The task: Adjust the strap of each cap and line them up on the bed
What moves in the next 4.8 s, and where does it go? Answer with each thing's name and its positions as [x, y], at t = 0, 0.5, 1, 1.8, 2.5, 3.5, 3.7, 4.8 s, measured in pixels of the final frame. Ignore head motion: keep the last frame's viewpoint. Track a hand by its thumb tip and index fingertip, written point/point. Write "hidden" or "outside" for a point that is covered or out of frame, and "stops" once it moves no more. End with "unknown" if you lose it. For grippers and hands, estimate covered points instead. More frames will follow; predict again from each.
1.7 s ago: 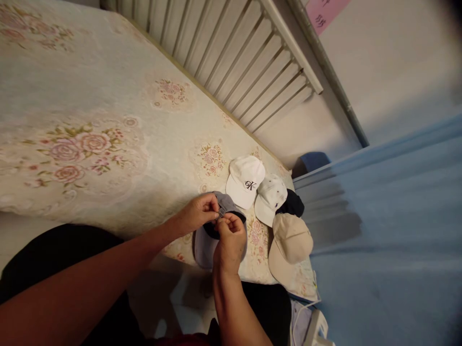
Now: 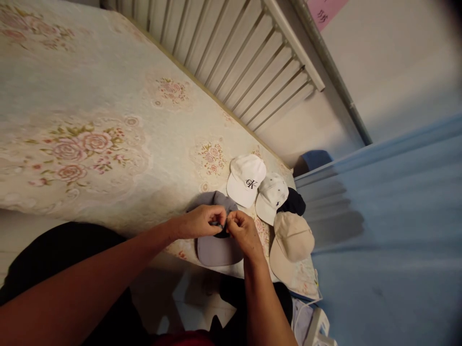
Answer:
gray baseball cap with white lettering: [217, 227] [217, 227] [215, 226] [229, 231] [244, 246] [247, 247] [247, 248] [249, 250]
left hand: [218, 229]/[222, 226] [221, 218]/[220, 215] [218, 216]/[218, 215] [226, 230]/[231, 228] [253, 247]/[255, 239] [254, 243]/[253, 245] [253, 242]/[256, 239] [256, 247]/[259, 243]
right hand: [228, 219]/[227, 224] [227, 225]/[222, 229] [230, 216]/[232, 222] [251, 231]/[251, 236] [266, 242]/[263, 247] [268, 243]/[264, 246] [269, 244]/[265, 248] [271, 252]/[267, 257]

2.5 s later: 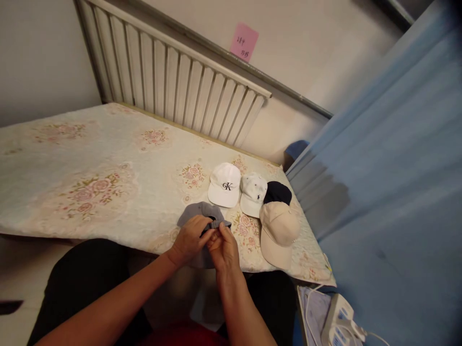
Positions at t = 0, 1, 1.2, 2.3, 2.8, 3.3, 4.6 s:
left hand: [211, 228]/[214, 223] [213, 226]/[212, 227] [214, 226]/[214, 223] [215, 229]/[217, 225] [216, 233]/[218, 230] [217, 240]/[218, 238] [200, 217]/[208, 210]
right hand: [221, 223]/[221, 227] [226, 224]/[225, 228] [227, 224]/[225, 229] [224, 228]/[225, 234] [222, 227]/[225, 234] [230, 223]/[228, 228] [233, 223]/[226, 216]

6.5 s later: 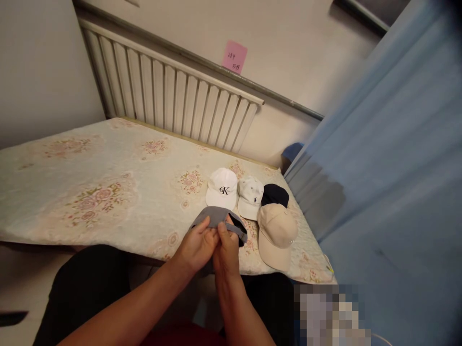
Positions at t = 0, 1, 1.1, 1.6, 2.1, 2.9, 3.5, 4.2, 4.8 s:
gray baseball cap with white lettering: [218, 226] [204, 220] [205, 222] [208, 218] [211, 228] [207, 225] [208, 233] [208, 243] [209, 250]
left hand: [210, 217]/[220, 210] [196, 215]/[201, 206] [200, 218]/[206, 210] [192, 215]/[197, 204] [210, 225]/[217, 215] [164, 210]/[188, 205] [181, 223]/[190, 214] [187, 219]/[205, 220] [193, 229]/[201, 219]
right hand: [222, 222]/[223, 210] [232, 223]/[228, 214] [227, 223]/[225, 213] [235, 221]/[236, 214] [223, 227]/[223, 217] [233, 225]/[228, 216] [234, 227]/[228, 221] [233, 229]/[226, 225] [238, 234]/[236, 226]

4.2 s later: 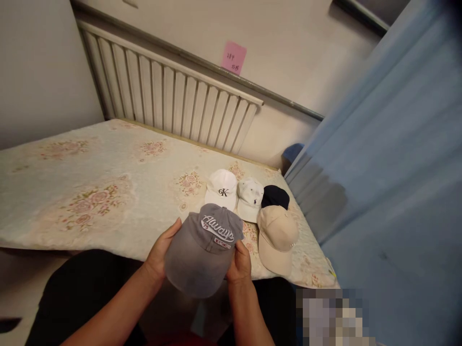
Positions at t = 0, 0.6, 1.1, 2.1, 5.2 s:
gray baseball cap with white lettering: [206, 248] [207, 256] [208, 259] [211, 258] [188, 254]
left hand: [184, 222]/[203, 223] [191, 234]/[198, 223] [189, 229]/[197, 221] [193, 236]/[202, 228] unknown
right hand: [232, 233]/[225, 229] [237, 238]/[235, 230] [244, 236]/[238, 231] [239, 242]/[240, 234] [206, 282]/[209, 259]

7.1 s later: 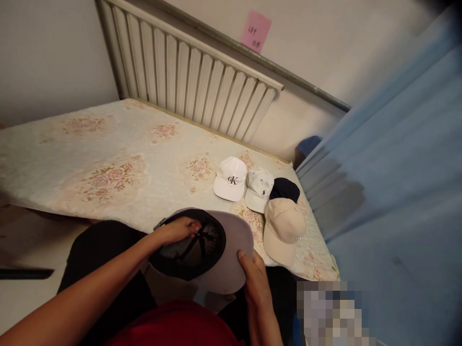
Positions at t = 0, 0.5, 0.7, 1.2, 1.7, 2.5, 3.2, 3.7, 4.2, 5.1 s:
gray baseball cap with white lettering: [202, 248] [201, 248] [205, 247] [210, 230] [210, 223] [243, 223] [244, 210] stops
left hand: [199, 230]/[199, 233] [197, 220]/[197, 223] [203, 227]/[203, 227] [203, 217]/[215, 225] [202, 217]/[207, 214] [231, 208]/[234, 203] [234, 206]/[234, 202] [230, 213]/[226, 203] [226, 218]/[225, 206] [209, 220]/[209, 216]
right hand: [240, 250]/[234, 244] [235, 252]/[230, 245] [239, 250]/[233, 244] [235, 255]/[227, 241] [239, 256]/[233, 240] [263, 234]/[262, 225] [258, 227]/[259, 224] [260, 231]/[260, 226] [261, 232]/[258, 228] [257, 244]/[255, 240]

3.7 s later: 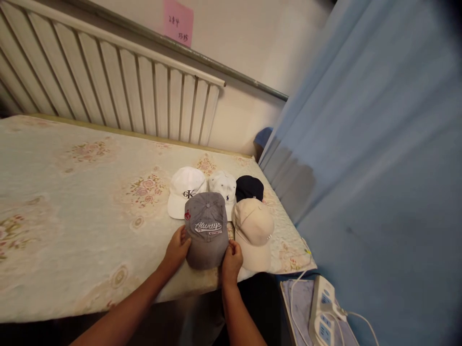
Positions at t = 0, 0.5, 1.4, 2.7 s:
left hand: [192, 238]/[187, 226] [188, 247]/[185, 231] [162, 259]/[164, 252] [146, 257]/[145, 224]
right hand: [230, 246]/[229, 240] [230, 248]/[228, 244] [227, 265]/[225, 261] [189, 254]/[194, 221]

